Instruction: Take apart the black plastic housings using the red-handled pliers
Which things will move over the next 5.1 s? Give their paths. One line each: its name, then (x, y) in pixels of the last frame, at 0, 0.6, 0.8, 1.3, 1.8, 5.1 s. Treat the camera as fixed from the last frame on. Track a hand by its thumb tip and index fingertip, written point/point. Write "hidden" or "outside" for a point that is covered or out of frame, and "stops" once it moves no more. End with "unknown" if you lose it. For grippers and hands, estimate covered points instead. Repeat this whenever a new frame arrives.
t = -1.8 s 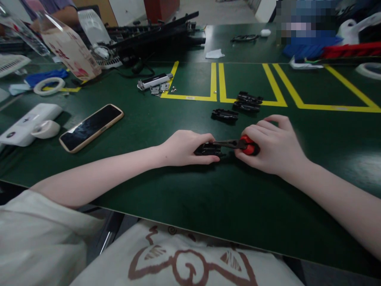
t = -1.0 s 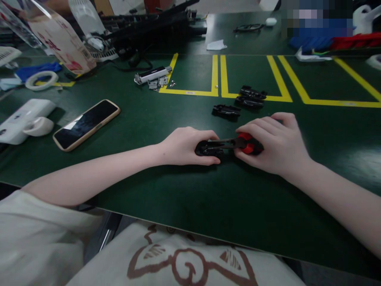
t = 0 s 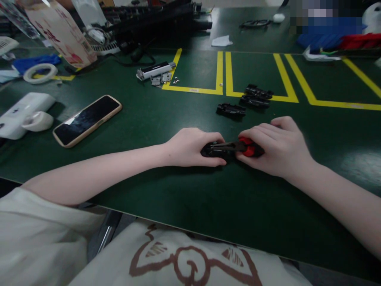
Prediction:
red-handled needle-nose pliers: (243, 146) (246, 148) (246, 147) (246, 148) (247, 146) (253, 139)
black plastic housing: (217, 151) (215, 151) (214, 151) (214, 151) (214, 151) (202, 151)
left hand: (224, 163)/(222, 146) (223, 165)/(223, 147) (222, 165)/(223, 145) (223, 164)/(211, 147) (222, 163)/(207, 147) (202, 165)/(229, 144)

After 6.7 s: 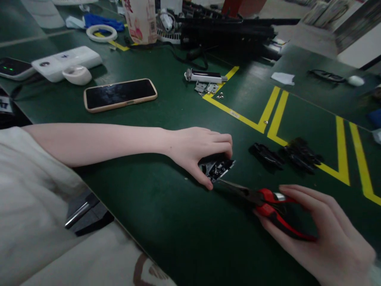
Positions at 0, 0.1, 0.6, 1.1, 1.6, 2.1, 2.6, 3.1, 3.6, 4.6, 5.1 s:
red-handled needle-nose pliers: (266, 203) (259, 196) (256, 189) stops
black plastic housing: (217, 168) (218, 166) (213, 167) (212, 165) (211, 165) (213, 163) (212, 162) (216, 164) (213, 164) (213, 160) (213, 160)
left hand: (211, 190)/(229, 160) (212, 189)/(231, 159) (207, 189)/(227, 159) (207, 186)/(225, 157) (207, 186)/(225, 158) (209, 187)/(227, 157) (210, 183)/(225, 155) (220, 194)/(242, 157) (212, 182)/(229, 161) (216, 177)/(227, 156) (215, 177)/(227, 157)
right hand: (263, 208)/(279, 186) (254, 201)/(269, 178) (253, 193)/(264, 170) (250, 194)/(261, 175) (250, 195)/(261, 173) (247, 198)/(259, 179) (251, 198)/(262, 179) (250, 198)/(263, 179) (250, 198)/(265, 182) (253, 199)/(261, 179) (257, 195)/(267, 179)

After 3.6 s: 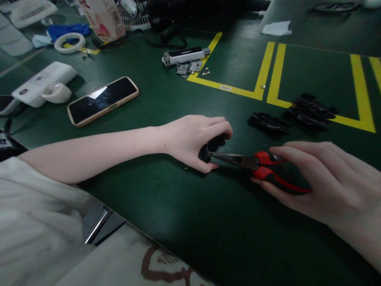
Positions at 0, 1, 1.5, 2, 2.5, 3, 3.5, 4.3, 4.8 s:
red-handled needle-nose pliers: (261, 165) (260, 162) (261, 162) (258, 162) (263, 164) (263, 161) (268, 166) (268, 161) (265, 160)
black plastic housing: (211, 147) (211, 143) (211, 143) (213, 141) (211, 145) (212, 146) (214, 151) (219, 153) (219, 153)
left hand: (214, 165)/(227, 140) (217, 160)/(225, 136) (216, 160)/(225, 137) (215, 157)/(230, 130) (216, 162)/(226, 139) (214, 162)/(226, 140) (214, 172)/(247, 135) (229, 172)/(235, 151) (232, 170)/(230, 153)
right hand: (258, 173)/(271, 153) (261, 173)/(267, 150) (265, 168)/(272, 149) (257, 175)/(257, 151) (272, 167)/(272, 149) (270, 168)/(269, 150) (278, 169)/(276, 153) (267, 176)/(266, 153) (261, 175)/(265, 153)

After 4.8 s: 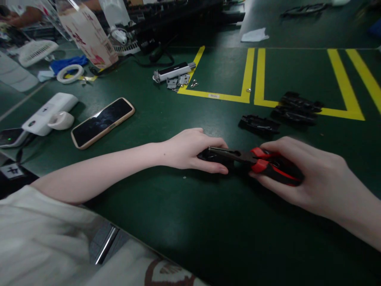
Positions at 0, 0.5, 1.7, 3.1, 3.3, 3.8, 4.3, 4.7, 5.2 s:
left hand: (228, 174)/(225, 157) (225, 179)/(208, 159) (227, 180)/(208, 159) (222, 182)/(210, 160) (222, 180)/(212, 158) (226, 176)/(212, 156) (225, 175)/(208, 159) (224, 176)/(209, 160) (222, 176)/(208, 160)
right hand: (256, 176)/(258, 154) (263, 178)/(266, 153) (255, 177)/(259, 152) (258, 175)/(262, 152) stops

